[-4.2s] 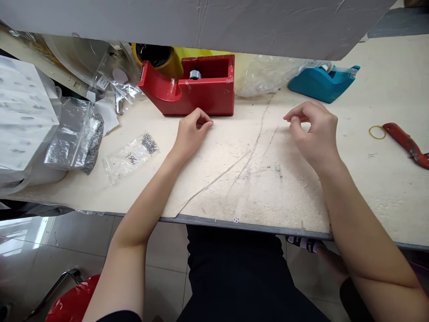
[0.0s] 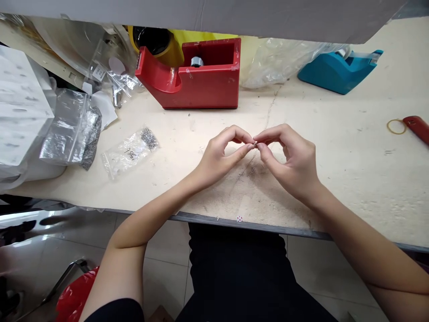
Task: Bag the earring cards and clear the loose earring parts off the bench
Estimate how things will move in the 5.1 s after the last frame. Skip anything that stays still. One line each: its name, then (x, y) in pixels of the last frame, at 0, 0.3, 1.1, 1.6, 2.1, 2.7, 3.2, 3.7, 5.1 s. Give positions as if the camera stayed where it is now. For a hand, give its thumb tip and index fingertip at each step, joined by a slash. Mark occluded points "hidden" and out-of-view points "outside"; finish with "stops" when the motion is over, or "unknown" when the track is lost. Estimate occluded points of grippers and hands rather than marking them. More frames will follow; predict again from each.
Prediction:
tiny metal earring part: (255, 145) (254, 147) (254, 148) (256, 151) (256, 148) (257, 144) (263, 142) (269, 138) (269, 138)
left hand: (257, 145)/(252, 146) (256, 146)/(250, 147) (257, 150)/(249, 150) (250, 140)/(247, 146) (217, 111)/(220, 120) (220, 113)/(221, 118) (203, 99)/(207, 105) (198, 97)/(203, 105) (212, 124)/(221, 129)
right hand: (260, 145)/(255, 147) (257, 147)/(254, 147) (259, 147)/(255, 153) (261, 151)/(260, 154) (259, 151)/(259, 152) (251, 143)/(256, 150) (263, 142)/(250, 147) (264, 141)/(263, 148) (268, 144)/(257, 143)

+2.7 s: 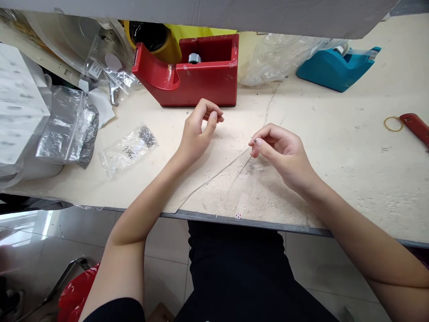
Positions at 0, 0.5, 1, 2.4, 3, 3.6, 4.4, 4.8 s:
tiny metal earring part: (255, 141) (261, 139) (267, 136) stops
left hand: (218, 111)/(219, 116) (201, 96)/(205, 103) (196, 95)/(201, 103) (210, 122)/(219, 127) (200, 119)/(202, 123) (134, 94)/(145, 105) (166, 111)/(171, 112) (182, 117)/(189, 117)
right hand: (249, 140)/(254, 148) (261, 139)/(248, 145) (262, 139)/(261, 146) (266, 141)/(255, 141) stops

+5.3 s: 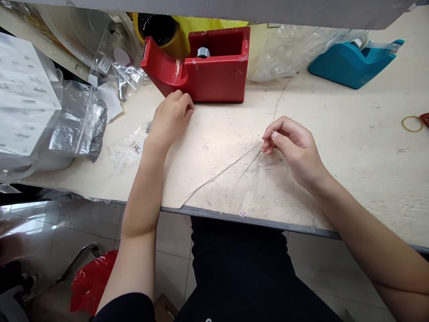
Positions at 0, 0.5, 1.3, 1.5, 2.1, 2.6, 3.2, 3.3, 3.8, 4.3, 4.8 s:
tiny metal earring part: (272, 133) (267, 135) (264, 136) (262, 139) (256, 151) stops
left hand: (187, 112)/(191, 114) (189, 112)/(192, 113) (202, 105)/(200, 105) (242, 131)/(247, 130) (256, 150)/(258, 152) (251, 150)/(255, 154) (255, 151)/(256, 152) (255, 151)/(256, 152) (255, 152)/(256, 152) (256, 154)/(256, 152) (258, 154)/(252, 152)
right hand: (270, 136)/(266, 140) (267, 137)/(269, 135) (260, 138)/(267, 138) (255, 142)/(264, 142) (252, 154)/(261, 154) (248, 159)/(257, 159) (250, 157)/(259, 157) (250, 157)/(258, 157) (251, 157)/(255, 155) stops

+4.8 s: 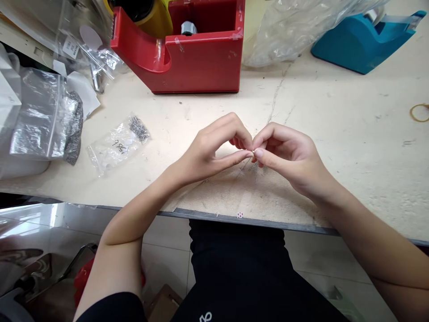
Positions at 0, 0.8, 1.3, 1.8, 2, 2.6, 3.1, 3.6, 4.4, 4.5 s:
tiny metal earring part: (253, 153) (253, 152) (257, 144) (271, 127) (271, 126) (272, 127) (277, 123) (269, 129) (262, 135) (261, 135)
left hand: (257, 154)/(250, 152) (252, 152)/(246, 154) (252, 144)/(255, 148) (255, 149)/(278, 136) (257, 148)/(278, 138) (216, 92)/(226, 108) (214, 93)/(221, 106) (207, 131)/(204, 133) (191, 139)/(193, 142) (190, 140)/(192, 142)
right hand: (248, 158)/(253, 155) (250, 154)/(258, 158) (258, 146)/(263, 148) (269, 128)/(270, 130) (267, 124)/(270, 130) (267, 127)/(272, 131) (266, 125)/(277, 125) (263, 129)/(269, 133) (256, 136)/(262, 139) (258, 136)/(263, 139)

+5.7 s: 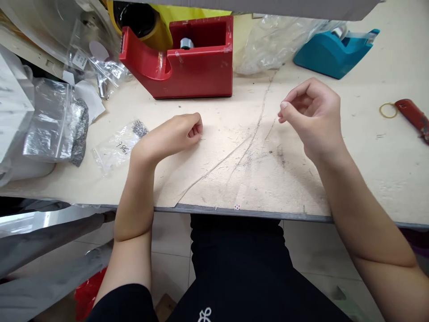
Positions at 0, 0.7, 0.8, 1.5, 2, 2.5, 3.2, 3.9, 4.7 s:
left hand: (194, 137)/(196, 138) (195, 132)/(197, 131) (197, 129)/(198, 126) (201, 98)/(202, 100) (203, 100)/(193, 102) (205, 99)/(194, 100) (208, 104)/(201, 99) (216, 108)/(203, 107) (223, 117)/(206, 115)
right hand: (271, 102)/(288, 109) (353, 67)/(376, 55) (355, 67)/(377, 57) (358, 58)/(378, 59) (354, 56)/(369, 63) (358, 68)/(364, 64) (356, 64)/(366, 65) (360, 70)/(377, 64) (369, 63)/(393, 59)

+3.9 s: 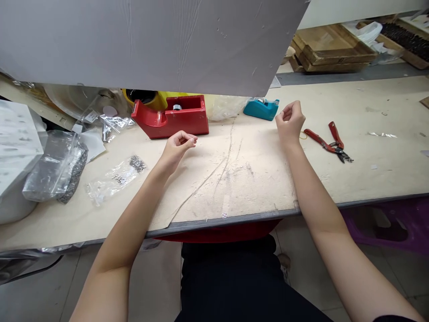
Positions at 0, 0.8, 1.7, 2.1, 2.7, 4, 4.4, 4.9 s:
left hand: (200, 141)/(191, 142) (205, 145)/(193, 146) (203, 143)/(199, 141) (203, 140)/(198, 141) (200, 140)/(191, 144) (193, 137)/(183, 144) (194, 138)/(183, 147) (193, 140)/(184, 148)
right hand: (279, 117)/(284, 114) (279, 114)/(286, 113) (279, 116)/(286, 112) (276, 117)/(285, 112) (276, 117)/(281, 113) (273, 119)/(276, 117) stops

